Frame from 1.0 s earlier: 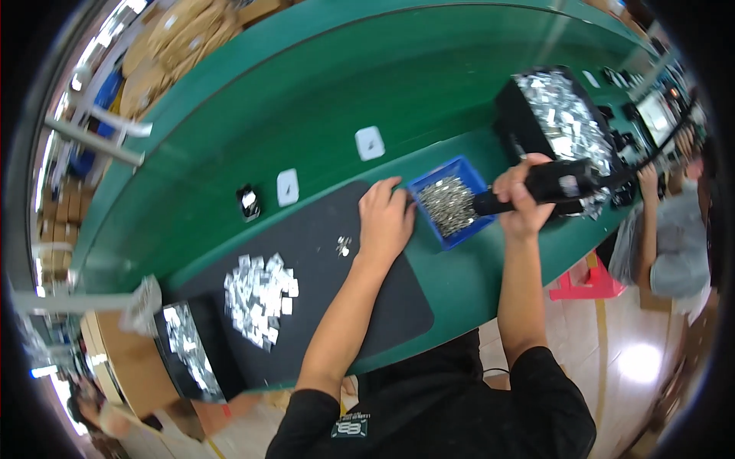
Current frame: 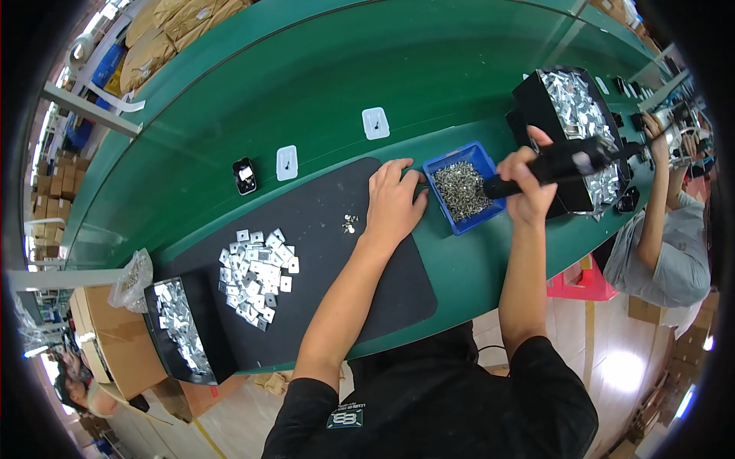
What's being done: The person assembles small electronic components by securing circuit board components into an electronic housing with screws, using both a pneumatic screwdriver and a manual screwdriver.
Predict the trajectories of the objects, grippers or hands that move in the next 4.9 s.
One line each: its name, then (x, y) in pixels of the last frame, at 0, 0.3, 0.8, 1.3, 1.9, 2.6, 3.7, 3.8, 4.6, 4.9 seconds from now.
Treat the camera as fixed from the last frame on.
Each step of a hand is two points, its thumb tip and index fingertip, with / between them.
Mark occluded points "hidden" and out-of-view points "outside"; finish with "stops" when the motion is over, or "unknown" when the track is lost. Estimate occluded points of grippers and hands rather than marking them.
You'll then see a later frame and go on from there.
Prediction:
black powered screwdriver: (552, 164) (566, 178) (566, 175) (566, 169) (561, 187) (562, 186) (560, 194) (557, 188) (554, 172) (563, 185)
left hand: (422, 193)/(419, 183) (423, 193)/(421, 183) (422, 188)/(420, 182) (420, 190)/(419, 177) (463, 221)/(462, 206) (465, 223)/(467, 214) (478, 227)/(475, 200) (485, 230)/(482, 191) (292, 285)/(258, 270) (288, 291)/(259, 280)
right hand: (513, 168)/(525, 128) (545, 184)/(552, 142) (543, 174)/(550, 145) (540, 173)/(546, 148) (550, 200)/(549, 164) (552, 199)/(551, 162) (559, 190)/(557, 157) (567, 189)/(562, 157) (558, 169)/(547, 142) (584, 180)/(581, 168)

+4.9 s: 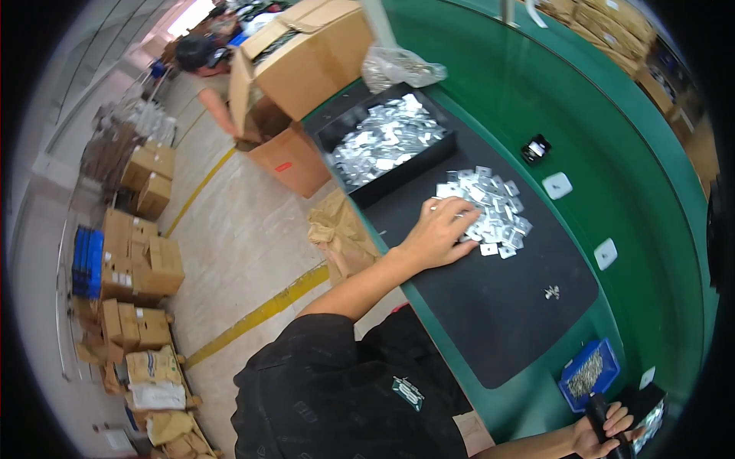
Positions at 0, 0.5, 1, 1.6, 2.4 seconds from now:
black powered screwdriver: (611, 434) hidden hidden hidden outside
left hand: (472, 245)/(478, 216) (452, 235)/(461, 226) (523, 362)/(529, 345) (521, 372)/(527, 382) (511, 388)/(515, 377)

